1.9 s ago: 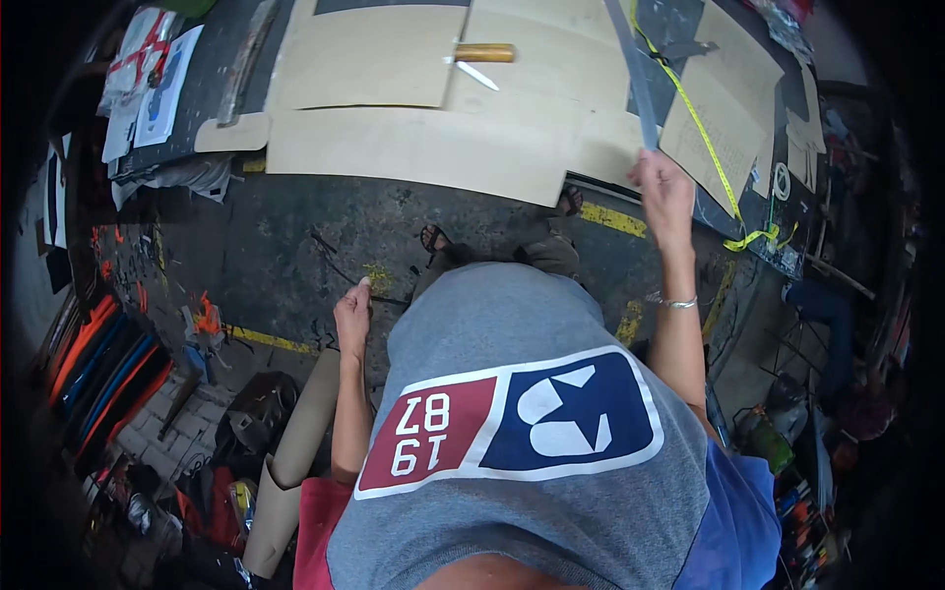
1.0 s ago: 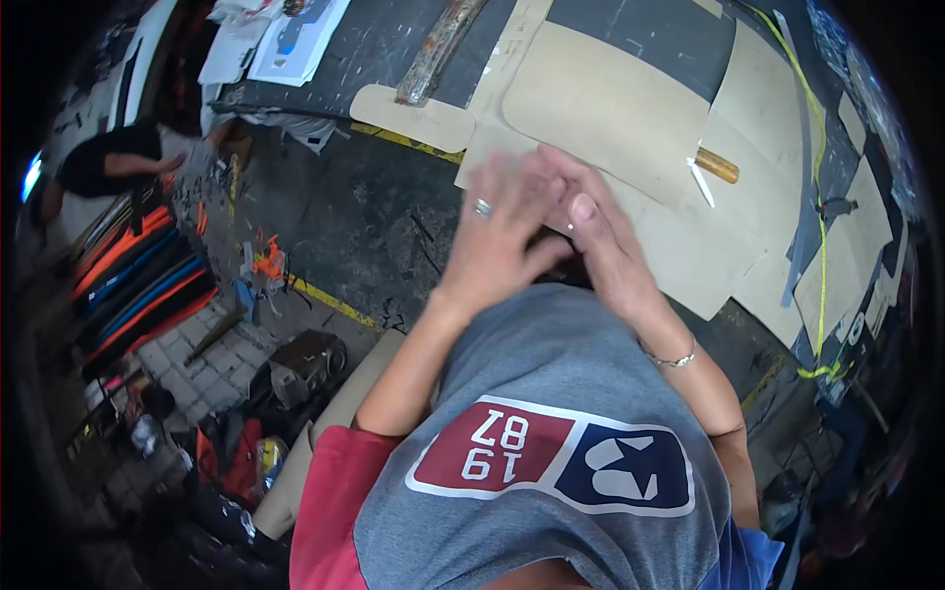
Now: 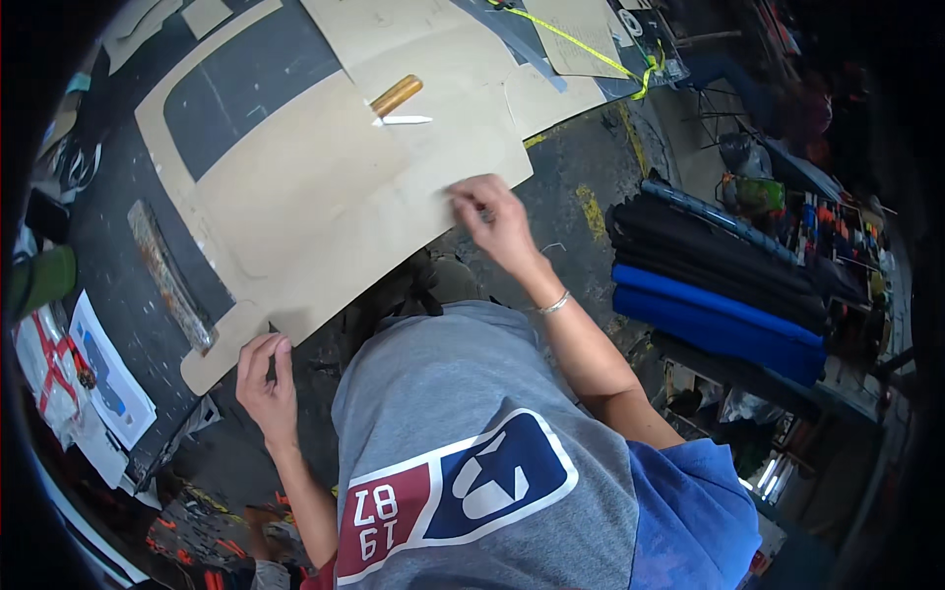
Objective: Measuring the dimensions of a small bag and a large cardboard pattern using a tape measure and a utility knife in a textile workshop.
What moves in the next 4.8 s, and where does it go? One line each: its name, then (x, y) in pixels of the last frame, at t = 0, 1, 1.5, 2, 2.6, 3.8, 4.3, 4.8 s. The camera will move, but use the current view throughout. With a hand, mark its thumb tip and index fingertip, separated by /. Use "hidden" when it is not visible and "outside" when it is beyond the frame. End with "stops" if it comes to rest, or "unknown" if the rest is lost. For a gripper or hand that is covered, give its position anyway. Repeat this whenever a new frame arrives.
yellow tape measure: (579, 44) (579, 44) (603, 7) (589, 8) (536, 146) (268, 325) (267, 322) (318, 275)
left hand: (286, 344)/(283, 338) (433, 265)/(427, 271) (433, 243)/(428, 252) (636, 72)/(599, 38) (412, 270)/(407, 252) (194, 377)/(186, 377) (195, 379)/(191, 382) (209, 354)/(194, 347)
right hand: (464, 204)/(457, 192) (516, 1)/outside outside (630, 71)/(625, 64) (614, 79)/(615, 81) (460, 151)/(461, 148) (464, 144)/(468, 145) (450, 158)/(467, 149)

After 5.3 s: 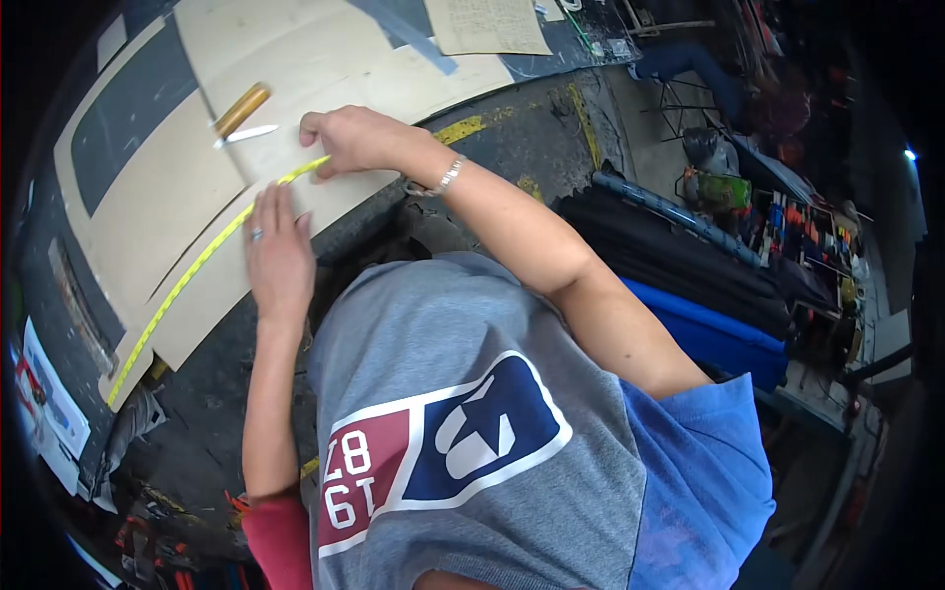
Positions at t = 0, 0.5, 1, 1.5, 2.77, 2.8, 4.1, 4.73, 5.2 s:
yellow tape measure: (224, 236) (470, 91) (462, 83) (465, 82) (474, 81) (474, 80) (510, 69) (502, 68) (485, 74)
left hand: (304, 214)/(281, 184) (276, 211)/(255, 186) (242, 238)/(222, 215) (245, 251)/(230, 216) (258, 244)/(236, 212) (258, 243)/(236, 212) (255, 240)/(227, 214) (275, 230)/(244, 205) (274, 226)/(239, 204)
right hand: (324, 174)/(315, 144) (593, 65)/(589, 68) (584, 52)/(583, 56) (587, 50)/(588, 56) (595, 52)/(593, 50) (595, 52)/(593, 51) (639, 50)/(638, 51) (622, 37)/(617, 30) (583, 53)/(577, 42)

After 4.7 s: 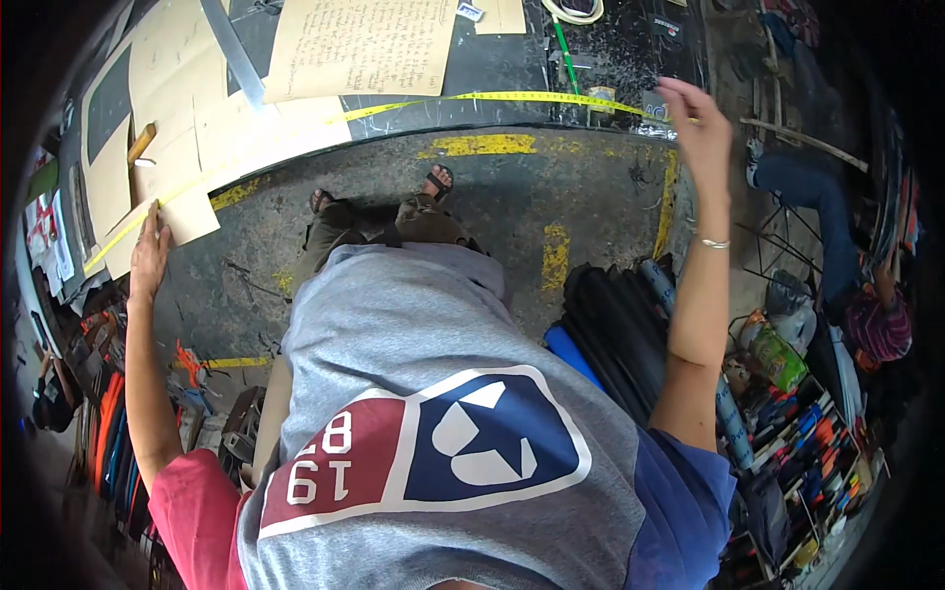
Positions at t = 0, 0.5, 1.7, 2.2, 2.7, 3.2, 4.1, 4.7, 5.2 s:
yellow tape measure: (369, 111) (367, 112) (345, 117) (329, 122) (328, 122) (323, 124) (332, 121) (221, 165) (200, 178)
left hand: (168, 226)/(157, 199) (166, 224)/(152, 199) (167, 223)/(152, 200) (171, 224)/(159, 197) (173, 223)/(164, 192) (173, 222)/(166, 193) (176, 213)/(169, 189) (161, 215)/(162, 190) (165, 198)/(167, 187)
right hand: (673, 97)/(671, 82) (561, 100)/(561, 79) (563, 100)/(565, 91) (569, 102)/(570, 92) (569, 104)/(569, 95) (572, 108)/(568, 97) (569, 95)/(567, 79) (261, 137)/(249, 131) (270, 135)/(264, 131)

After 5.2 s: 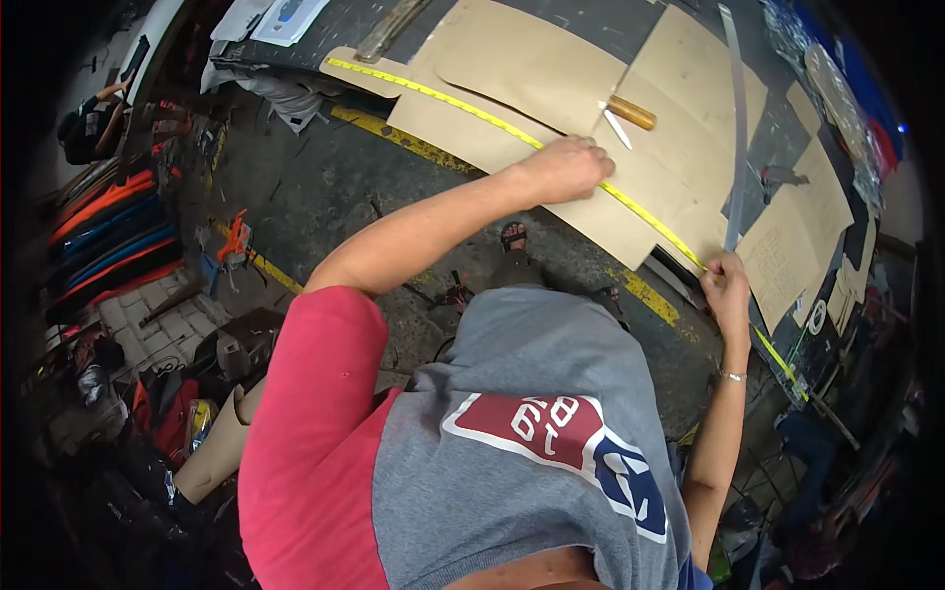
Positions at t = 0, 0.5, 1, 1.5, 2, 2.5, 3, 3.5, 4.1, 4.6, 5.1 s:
yellow tape measure: (642, 214) (568, 178) (542, 148) (522, 136) (519, 134) (520, 134) (522, 133) (623, 208) (702, 272) (737, 312) (750, 327)
left hand: (593, 176)/(599, 169) (460, 148)/(481, 127) (343, 75)/(340, 79) (339, 60)/(337, 64) (333, 60)/(334, 63) (333, 59)/(332, 64) (332, 58)/(331, 64) (458, 72)/(461, 52) (673, 288)/(687, 257) (688, 279)/(685, 253) (699, 270)/(682, 250)
right hand: (718, 271)/(720, 267) (717, 279)/(724, 279) (723, 275)/(721, 280) (717, 271)/(720, 281) (715, 272)/(719, 284) (714, 271)/(719, 283) (712, 270)/(721, 282) (696, 269)/(708, 279) (725, 310)/(723, 307) (782, 373)/(778, 375) (780, 371)/(776, 369)

